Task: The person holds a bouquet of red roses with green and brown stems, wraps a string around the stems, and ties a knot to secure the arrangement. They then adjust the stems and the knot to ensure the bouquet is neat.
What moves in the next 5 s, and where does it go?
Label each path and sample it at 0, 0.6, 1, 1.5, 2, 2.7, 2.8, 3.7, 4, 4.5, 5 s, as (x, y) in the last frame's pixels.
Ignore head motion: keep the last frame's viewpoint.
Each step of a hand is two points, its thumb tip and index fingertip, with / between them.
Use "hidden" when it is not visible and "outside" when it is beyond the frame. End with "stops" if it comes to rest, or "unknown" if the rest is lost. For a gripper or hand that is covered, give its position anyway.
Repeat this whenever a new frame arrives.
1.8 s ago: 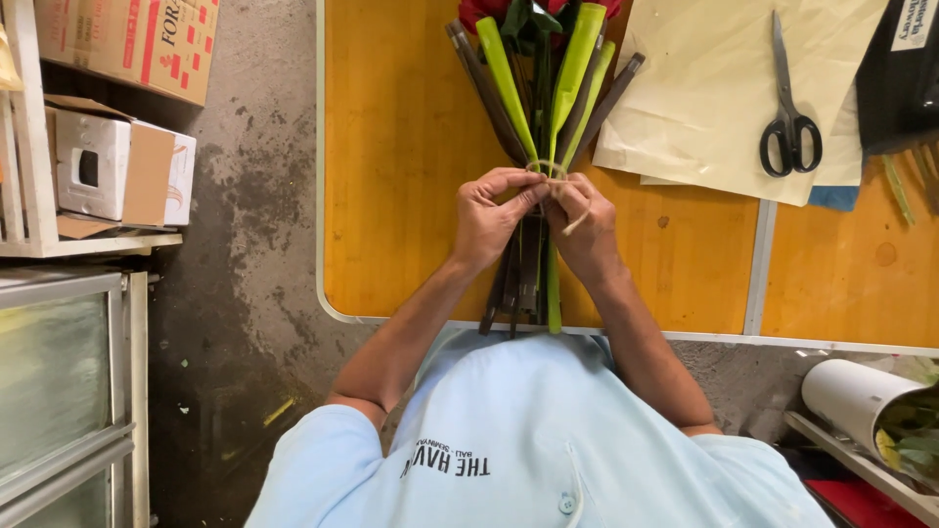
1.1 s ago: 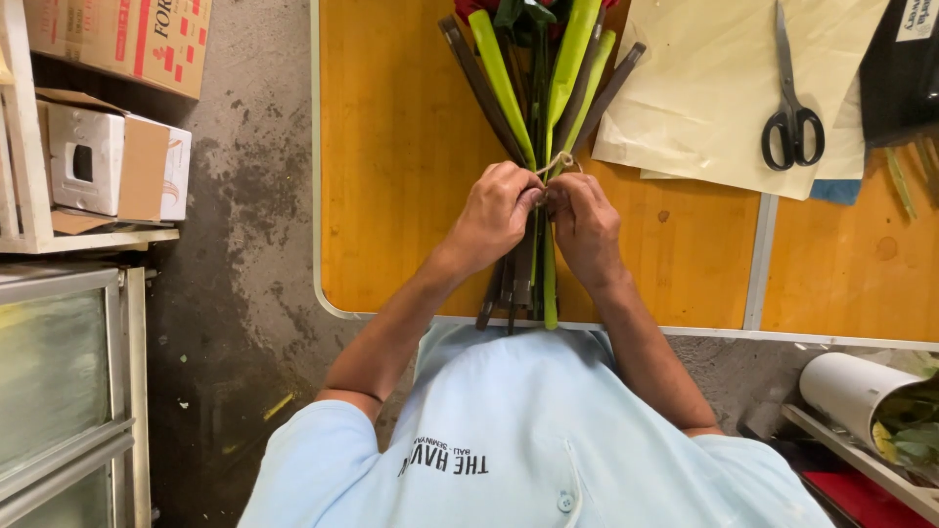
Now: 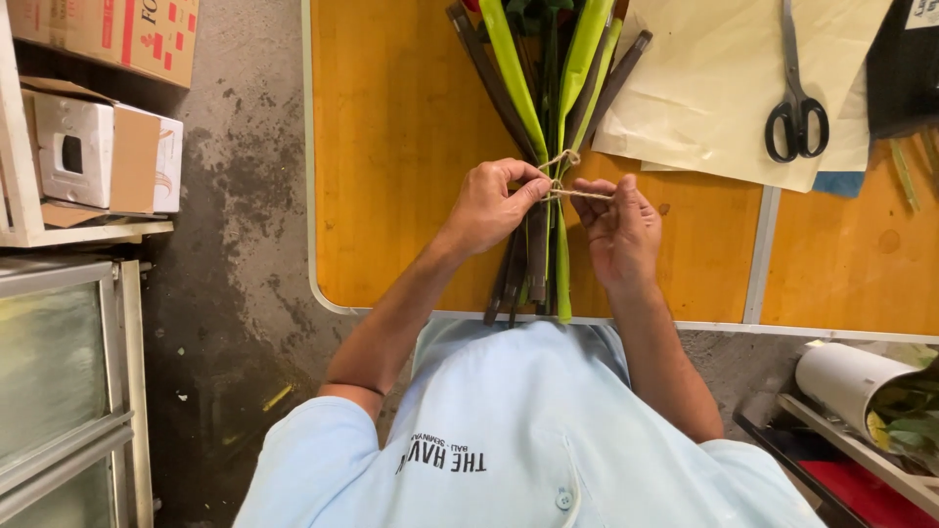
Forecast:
tan twine string: (559, 191) (553, 195) (544, 192) (549, 194) (546, 195) stops
left hand: (546, 182)/(550, 184) (522, 192)/(516, 193) (524, 189)/(520, 188) (539, 185)/(538, 180) (535, 186)/(533, 183) (495, 183)/(486, 197) (488, 177)/(478, 194) (519, 185)/(513, 190) (514, 188)/(508, 193) (512, 191)/(508, 194) (506, 190)/(502, 194)
right hand: (630, 179)/(598, 189) (666, 165)/(641, 196) (568, 201)/(585, 173) (559, 199)/(559, 191) (556, 175)/(551, 158) (569, 196)/(569, 201) (566, 197)/(566, 203) (569, 189)/(570, 197) (569, 189)/(571, 198) (569, 192)/(568, 197) (574, 195)/(574, 201)

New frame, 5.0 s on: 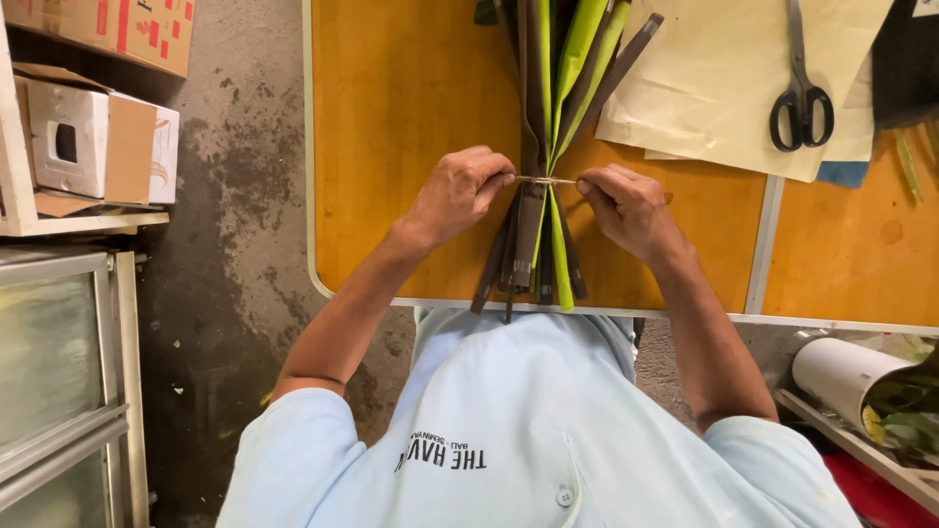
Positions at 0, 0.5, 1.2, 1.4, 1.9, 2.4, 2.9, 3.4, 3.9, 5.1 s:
left hand: (511, 176)/(507, 181) (507, 174)/(506, 181) (501, 179)/(499, 189) (495, 171)/(500, 184) (482, 176)/(485, 187) (494, 176)/(498, 172) (525, 172)/(528, 172) (528, 166)/(530, 154) (536, 169)/(530, 160) (538, 179)/(544, 180)
right hand: (580, 182)/(580, 187) (578, 177)/(576, 185) (586, 186)/(583, 189) (587, 183)/(583, 190) (599, 195)/(586, 195) (576, 208)/(571, 207) (565, 184)/(561, 175) (548, 187)/(552, 161) (542, 187)/(572, 163) (544, 185)/(567, 174)

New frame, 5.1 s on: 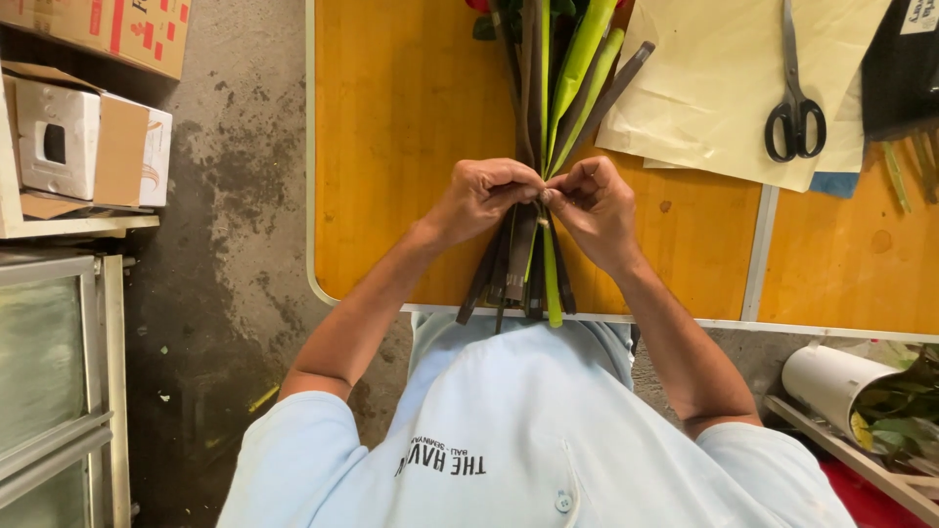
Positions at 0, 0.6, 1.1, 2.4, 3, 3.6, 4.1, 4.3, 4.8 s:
left hand: (540, 187)/(546, 188) (540, 197)/(535, 195) (546, 195)/(534, 205) (542, 194)/(539, 202) (533, 180)/(523, 178) (518, 167)/(507, 160) (541, 179)/(522, 193) (544, 180)/(537, 184) (522, 206)/(513, 203)
right hand: (545, 193)/(568, 182) (546, 192)/(569, 190) (552, 196)/(567, 196) (554, 191)/(553, 187) (563, 191)/(580, 180) (571, 191)/(591, 189) (555, 195)/(557, 188) stops

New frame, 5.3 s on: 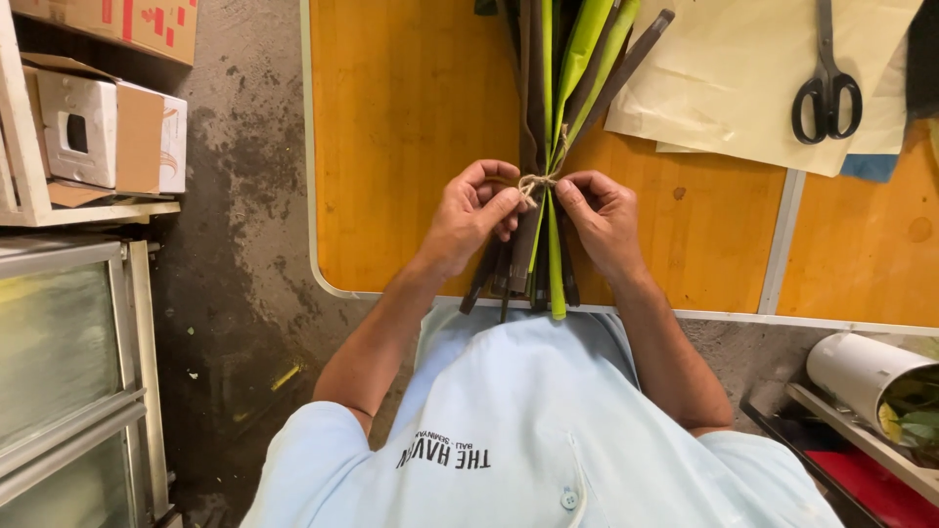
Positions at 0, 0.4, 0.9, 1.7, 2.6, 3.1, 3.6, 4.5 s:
left hand: (519, 192)/(517, 171) (527, 181)/(522, 188) (524, 160)/(523, 156) (523, 175)/(502, 156) (541, 174)/(542, 170) (527, 183)/(520, 179) (524, 181)/(522, 195) (534, 176)/(534, 178)
right hand: (559, 177)/(556, 181) (558, 177)/(556, 181) (555, 181)/(556, 182) (559, 178)/(557, 183) (555, 174)/(556, 171) (580, 192)/(583, 171) (557, 183)/(559, 182) (562, 179)/(559, 184)

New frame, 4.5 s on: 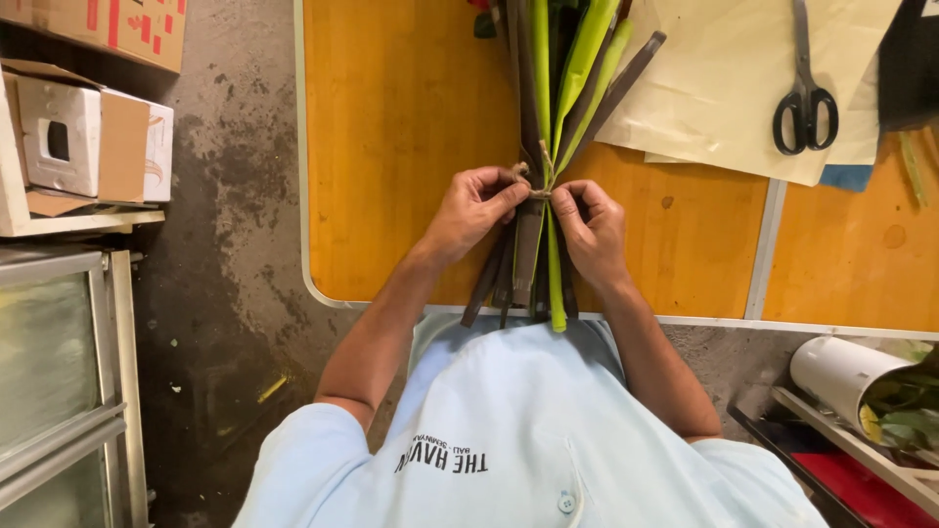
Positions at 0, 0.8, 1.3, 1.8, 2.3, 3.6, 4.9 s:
red rose bouquet with green and brown stems: (547, 117) (551, 115) (554, 113) (543, 99) (546, 66) (519, 103) outside
tan twine string: (540, 194) (542, 189) (541, 198) (556, 198) (542, 152) (522, 169) (592, 116)
left hand: (529, 185)/(528, 187) (523, 181)/(526, 191) (541, 233)/(499, 175) (624, 266)/(584, 215) (608, 227)/(543, 145) (583, 220)/(557, 192) (590, 206)/(504, 62)
right hand: (556, 188)/(553, 193) (567, 177)/(562, 186) (543, 217)/(605, 152) (566, 220)/(621, 137) (605, 196)/(590, 134) (581, 266)/(588, 220) (529, 176)/(546, 152)

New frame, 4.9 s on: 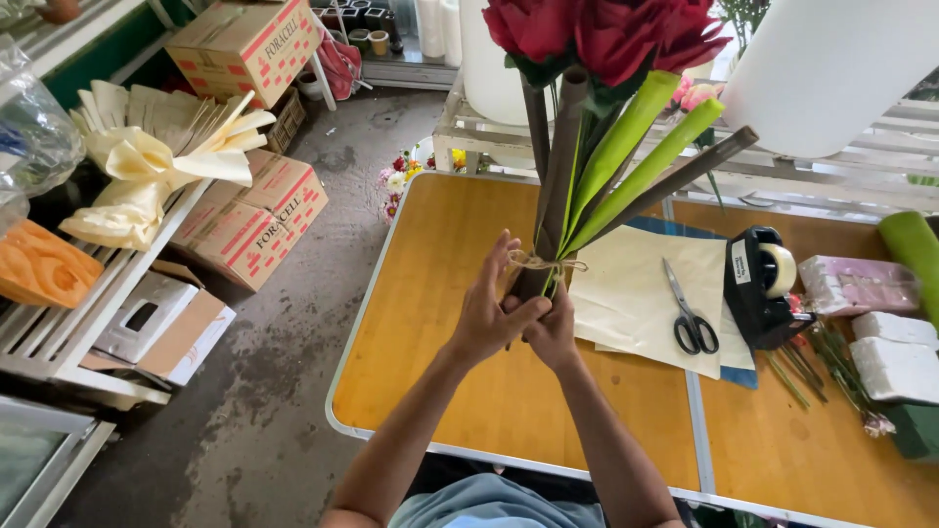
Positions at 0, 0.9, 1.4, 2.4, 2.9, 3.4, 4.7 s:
red rose bouquet with green and brown stems: (577, 154) (572, 114) (551, 105) (548, 112) (543, 113) (546, 109) (533, 118)
tan twine string: (543, 263) (549, 216) (539, 216) (539, 216) (541, 218) (542, 219) (530, 216)
left hand: (544, 305)/(502, 234) (550, 224)/(534, 210) (544, 220)/(523, 204) (544, 223)/(513, 183) (547, 227)/(516, 185) (549, 228)/(521, 185) (542, 219)/(528, 196)
right hand: (512, 297)/(521, 284) (595, 219)/(590, 208) (546, 132)/(563, 115) (537, 172)/(536, 160) (516, 179)/(517, 170) (531, 144)/(533, 125) (558, 141)/(566, 120)

